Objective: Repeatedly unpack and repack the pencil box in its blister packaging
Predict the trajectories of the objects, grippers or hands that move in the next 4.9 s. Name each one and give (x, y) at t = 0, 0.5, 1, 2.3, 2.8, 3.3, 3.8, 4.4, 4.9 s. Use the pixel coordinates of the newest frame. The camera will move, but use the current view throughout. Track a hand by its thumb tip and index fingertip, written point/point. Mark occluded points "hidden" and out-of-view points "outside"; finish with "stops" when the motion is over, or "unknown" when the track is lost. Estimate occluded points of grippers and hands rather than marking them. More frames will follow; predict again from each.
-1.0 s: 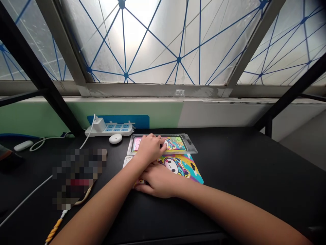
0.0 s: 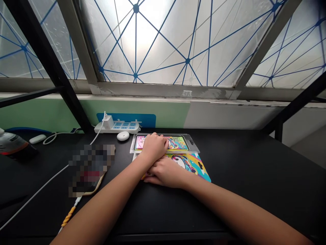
green cartoon pencil box: (162, 143) (162, 143) (166, 146) (182, 170) (177, 190) (179, 190) (179, 186) (174, 188) (173, 180)
left hand: (167, 141)/(164, 145) (167, 141)/(164, 146) (167, 145)/(168, 141) (152, 169)/(156, 158) (148, 191)/(142, 163) (151, 196)/(135, 156) (150, 187)/(141, 167) (148, 185)/(143, 167) (150, 190)/(139, 157)
right hand: (145, 180)/(147, 176) (147, 181)/(147, 177) (173, 139)/(172, 143) (197, 167)/(192, 159) (195, 198)/(192, 169) (202, 157)/(206, 171) (203, 195)/(201, 169) (189, 168)/(189, 163) (171, 159)/(169, 161)

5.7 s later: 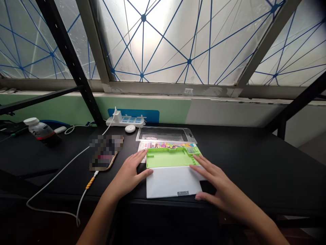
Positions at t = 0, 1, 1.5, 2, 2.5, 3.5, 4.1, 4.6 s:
green cartoon pencil box: (173, 165) (172, 158) (172, 126) (166, 135) (165, 134) (159, 137) (157, 141) (157, 140)
clear plastic blister tray: (166, 135) (166, 135) (166, 135) (166, 135) (166, 135) (161, 135) (159, 139) (160, 139)
colorful printed backing card: (169, 146) (169, 146) (169, 146) (169, 146) (169, 146) (184, 154) (204, 143) (210, 143)
left hand: (152, 169)/(148, 149) (145, 159)/(141, 145) (155, 132)/(148, 115) (154, 140)/(148, 131) (165, 140)/(161, 130) (160, 135)/(155, 136) (159, 142)/(159, 135) (158, 142)/(158, 135)
right hand: (196, 195)/(190, 166) (198, 167)/(197, 156) (196, 136)/(195, 130) (184, 139)/(185, 132) (164, 168)/(159, 149) (178, 147)/(184, 147) (196, 135)/(202, 142) (199, 135)/(203, 139)

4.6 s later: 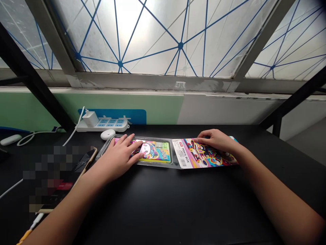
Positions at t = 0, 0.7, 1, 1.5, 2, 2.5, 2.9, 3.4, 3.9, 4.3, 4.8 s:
green cartoon pencil box: (141, 150) (145, 153) (151, 155) (139, 155) hidden hidden hidden (146, 146) (151, 150) (154, 151) (156, 148)
clear plastic blister tray: (143, 151) (147, 154) (152, 156) (138, 157) hidden hidden hidden (147, 147) (153, 152) (156, 152) (158, 146)
colorful printed backing card: (208, 152) (192, 159) (197, 157) (187, 157) (152, 155) (153, 154) (157, 152) (146, 154) (153, 162) (156, 163) (160, 134)
left hand: (142, 153)/(142, 142) (156, 155)/(157, 147) (138, 136)/(140, 133) (114, 126)/(128, 129) (121, 138)/(122, 128) (124, 138)/(120, 126) (124, 133)/(126, 133) (116, 126)/(121, 136) (139, 153)/(134, 134) (140, 158)/(137, 133) (139, 145)/(130, 122)
right hand: (194, 140)/(198, 144) (179, 142)/(183, 150) (185, 149)/(186, 147) (176, 154)/(175, 138) (148, 148)/(151, 137) (178, 144)/(179, 141) (181, 145)/(187, 139) (183, 152)/(188, 152) (176, 159)/(172, 146) (180, 144)/(180, 132) (186, 147)/(186, 127)

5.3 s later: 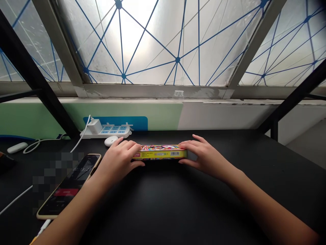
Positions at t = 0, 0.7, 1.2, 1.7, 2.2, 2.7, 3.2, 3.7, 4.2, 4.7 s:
green cartoon pencil box: (159, 152) (155, 152) (153, 152) stops
colorful printed backing card: (160, 147) (163, 154) (182, 154) (199, 152) (190, 152) (221, 150) (167, 184) (161, 183) stops
left hand: (141, 161)/(139, 152) (152, 164)/(145, 143) unknown
right hand: (181, 160)/(179, 150) (174, 176)/(164, 154) (174, 166)/(169, 146) (185, 159)/(179, 150) (171, 165)/(161, 151) (200, 146)/(183, 138) (130, 214)/(130, 184) (137, 197)/(133, 186) (133, 194)/(132, 186) (167, 147)/(173, 148)

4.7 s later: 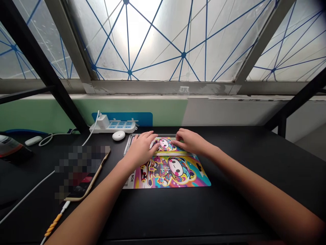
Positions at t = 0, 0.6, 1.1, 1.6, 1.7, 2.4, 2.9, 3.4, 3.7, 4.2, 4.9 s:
green cartoon pencil box: (160, 145) (160, 144) (160, 144) (169, 173) (170, 182) (172, 183) (172, 179) (172, 178) (167, 175) (162, 176) (164, 175)
left hand: (159, 143)/(157, 137) (162, 147)/(155, 138) (153, 142)/(148, 134) (147, 174)/(153, 164) (148, 191)/(149, 172) (140, 194)/(129, 157) (140, 192)/(135, 166) (141, 183)/(137, 181) (140, 191)/(134, 161) (137, 188)/(129, 158) (133, 188)/(133, 159)
right hand: (172, 142)/(178, 143) (173, 145)/(173, 138) (172, 145)/(177, 137) (201, 174)/(189, 166) (202, 185)/(190, 181) (196, 159)/(196, 167) (212, 200)/(198, 166) (199, 168)/(202, 173) (183, 167)/(183, 161) (162, 165)/(164, 165) (164, 162)/(164, 162)

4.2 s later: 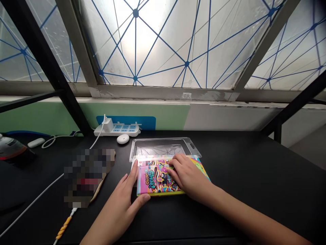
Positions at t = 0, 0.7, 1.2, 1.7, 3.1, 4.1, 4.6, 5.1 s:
green cartoon pencil box: (169, 180) (171, 177) (169, 178) (173, 189) (172, 154) (158, 145) (154, 143) (152, 143)
clear plastic blister tray: (165, 148) (165, 148) (165, 148) (165, 148) (165, 148) (165, 148) (165, 148) (155, 144)
colorful printed backing card: (169, 163) (169, 163) (169, 163) (169, 163) (169, 163) (169, 163) (170, 166) (176, 179)
left hand: (144, 191)/(136, 162) (143, 191)/(140, 163) (129, 181)/(140, 166) (145, 192)/(139, 165) (159, 162)/(150, 138) (156, 147)/(145, 138) (158, 141)/(153, 134) (155, 141)/(151, 133)
right hand: (168, 168)/(169, 168) (170, 166)/(169, 166) (178, 174)/(174, 169) (211, 213)/(202, 166) (190, 168)/(186, 146) (167, 157)/(163, 140) (161, 184)/(153, 165) (160, 172)/(163, 164)

